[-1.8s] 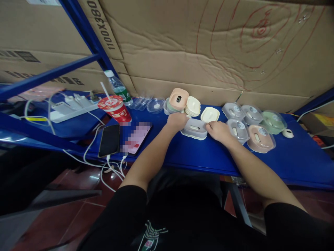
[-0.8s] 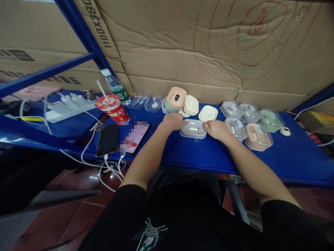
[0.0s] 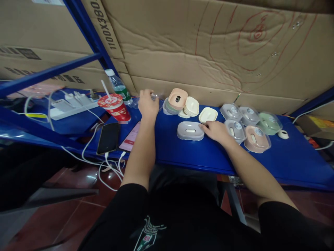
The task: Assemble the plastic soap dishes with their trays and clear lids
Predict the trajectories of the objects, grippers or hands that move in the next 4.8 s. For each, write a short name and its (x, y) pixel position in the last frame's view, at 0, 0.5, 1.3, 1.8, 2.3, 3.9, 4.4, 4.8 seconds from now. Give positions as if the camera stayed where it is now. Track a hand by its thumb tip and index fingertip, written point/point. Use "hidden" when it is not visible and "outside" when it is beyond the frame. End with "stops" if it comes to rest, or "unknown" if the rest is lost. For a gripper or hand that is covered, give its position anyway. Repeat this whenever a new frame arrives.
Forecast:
lavender soap dish with cream base: (190, 131) (191, 131) (191, 131) (190, 131) (194, 130) (197, 129) (201, 131) (223, 130)
clear plastic lid: (155, 97) (199, 107) (191, 128) (190, 128) (194, 127) (198, 126) (201, 128) (224, 128)
left hand: (157, 97)/(154, 92) (188, 101)/(187, 96) (186, 118)/(180, 121) (185, 120)/(179, 125) (189, 124)/(187, 124) (190, 137)/(202, 122) (197, 138)/(202, 123) (207, 136)/(213, 129)
right hand: (201, 124)/(205, 129) (206, 115)/(203, 118) (200, 127)/(205, 138) (200, 123)/(203, 133) (205, 122)/(204, 121) (198, 124)/(203, 117) (206, 120)/(208, 116) (198, 122)/(196, 115)

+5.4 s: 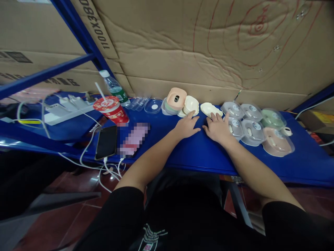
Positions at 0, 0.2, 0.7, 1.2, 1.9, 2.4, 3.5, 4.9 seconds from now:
cream soap dish base: (211, 109) (211, 109) (202, 120) (194, 128) (192, 137) (194, 138) (194, 138) hidden
peach slotted tray: (176, 98) (176, 98) (176, 98) (176, 98) (176, 97) (189, 88) (195, 132) (192, 130)
clear plastic lid: (153, 106) (153, 106) (153, 106) (153, 106) (153, 106) (153, 106) (153, 106) (154, 90)
left hand: (199, 129)/(199, 117) (198, 129)/(197, 116) (194, 123)/(203, 112) (189, 107)/(190, 101) (176, 108)/(179, 107) (184, 105)/(182, 102) (189, 126)/(186, 126) (154, 95)/(152, 92)
right hand: (203, 125)/(205, 119) (203, 126)/(205, 123) (199, 133)/(195, 122) (202, 121)/(198, 117) (191, 136)/(188, 130) (201, 120)/(210, 101) (202, 128)/(204, 127) (197, 128)/(197, 124)

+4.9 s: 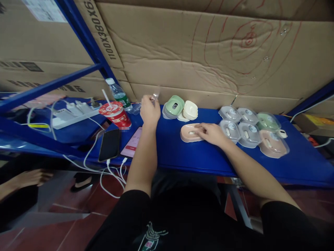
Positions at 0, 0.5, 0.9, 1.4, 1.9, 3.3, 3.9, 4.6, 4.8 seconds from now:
peach slotted tray: (192, 132) (193, 132) (193, 133) (192, 132) (193, 133) (210, 120) (211, 114) (216, 114) (216, 114)
clear plastic lid: (156, 96) (198, 111) (194, 129) (192, 130) (193, 129) (211, 118) (211, 111) (217, 111) (217, 111)
left hand: (156, 101)/(154, 98) (188, 104)/(188, 105) (191, 117)/(188, 123) (189, 121)/(183, 125) (190, 122)/(183, 125) (200, 131)/(202, 121) (198, 133)/(199, 126) (192, 125)/(191, 112) (189, 120)/(189, 115)
right hand: (196, 131)/(196, 128) (198, 127)/(215, 101) (194, 138)/(194, 117) (193, 142)/(192, 123) (195, 139)/(193, 121) (200, 127)/(196, 124) (197, 124)/(199, 112) (198, 119)/(205, 110) (198, 121)/(203, 112)

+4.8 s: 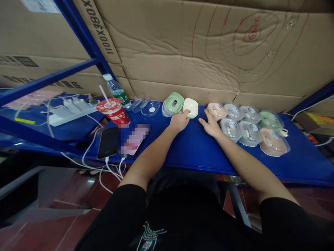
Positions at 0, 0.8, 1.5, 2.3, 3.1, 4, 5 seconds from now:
cream soap dish base: (190, 107) (202, 108) (189, 140) (190, 142) (190, 142) (190, 142) (194, 142)
green slotted tray: (174, 102) (174, 102) (171, 115) (168, 104) (202, 121) (190, 140) (196, 134)
left hand: (189, 118)/(189, 112) (191, 109)/(189, 113) (168, 104)/(164, 103) (155, 102)/(159, 103) (192, 122)/(198, 117) (190, 139)/(187, 134) (191, 126)/(192, 125)
right hand: (198, 118)/(204, 109) (206, 114)/(218, 100) (193, 130)/(198, 131) (195, 132)/(194, 130) (213, 106)/(198, 119) (199, 132)/(192, 130) (202, 126)/(196, 125)

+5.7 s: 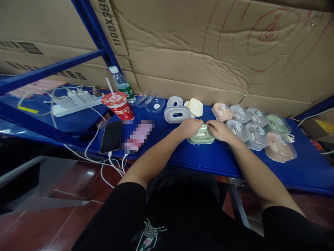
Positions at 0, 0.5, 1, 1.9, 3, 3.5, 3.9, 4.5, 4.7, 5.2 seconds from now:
green slotted tray: (201, 135) (199, 134) (198, 134) (199, 134) (199, 132) (206, 125) (209, 117) (208, 109) (209, 110) (213, 111)
clear plastic lid: (156, 105) (156, 105) (157, 104) (206, 116) (200, 128) (207, 122) (210, 114) (208, 107) (209, 107) (213, 108)
left hand: (200, 125)/(200, 126) (196, 111)/(196, 111) (160, 112)/(160, 107) (200, 108)/(203, 107) (196, 121)/(194, 121) (203, 125)/(201, 113) (207, 130)/(203, 112) (204, 122)/(205, 111) (200, 121)/(198, 112) (195, 122)/(195, 117)
right hand: (208, 126)/(203, 126) (206, 126)/(201, 125) (205, 127)/(200, 125) (215, 114)/(217, 119) (206, 123)/(207, 122) (205, 124)/(209, 115) (209, 124)/(209, 117) (206, 124)/(202, 113) (204, 125)/(201, 114) (202, 125)/(206, 115)

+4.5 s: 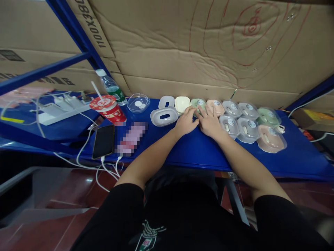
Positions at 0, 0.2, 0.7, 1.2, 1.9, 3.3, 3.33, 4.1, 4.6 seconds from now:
cream soap dish base: (183, 104) (183, 104) (185, 108) (193, 112) (191, 135) (193, 140) (193, 140) (187, 134) (187, 134)
lavender slotted tray: (164, 116) (164, 116) (164, 116) (164, 116) (157, 118) (191, 126) (191, 125) (187, 127) (187, 127)
left hand: (197, 120)/(197, 108) (193, 119)/(191, 110) (188, 121)/(188, 115) (189, 111)/(190, 112) (177, 125)/(175, 122) (185, 120)/(180, 122) (184, 118)/(179, 120) (181, 115)/(174, 115) (152, 106)/(147, 105)
right hand: (199, 122)/(194, 111) (197, 122)/(194, 112) (196, 122)/(199, 112) (200, 115)/(199, 106) (193, 127)/(191, 125) (200, 122)/(200, 122) (199, 121)/(200, 121) (195, 125)/(198, 121) (193, 128)/(195, 121)

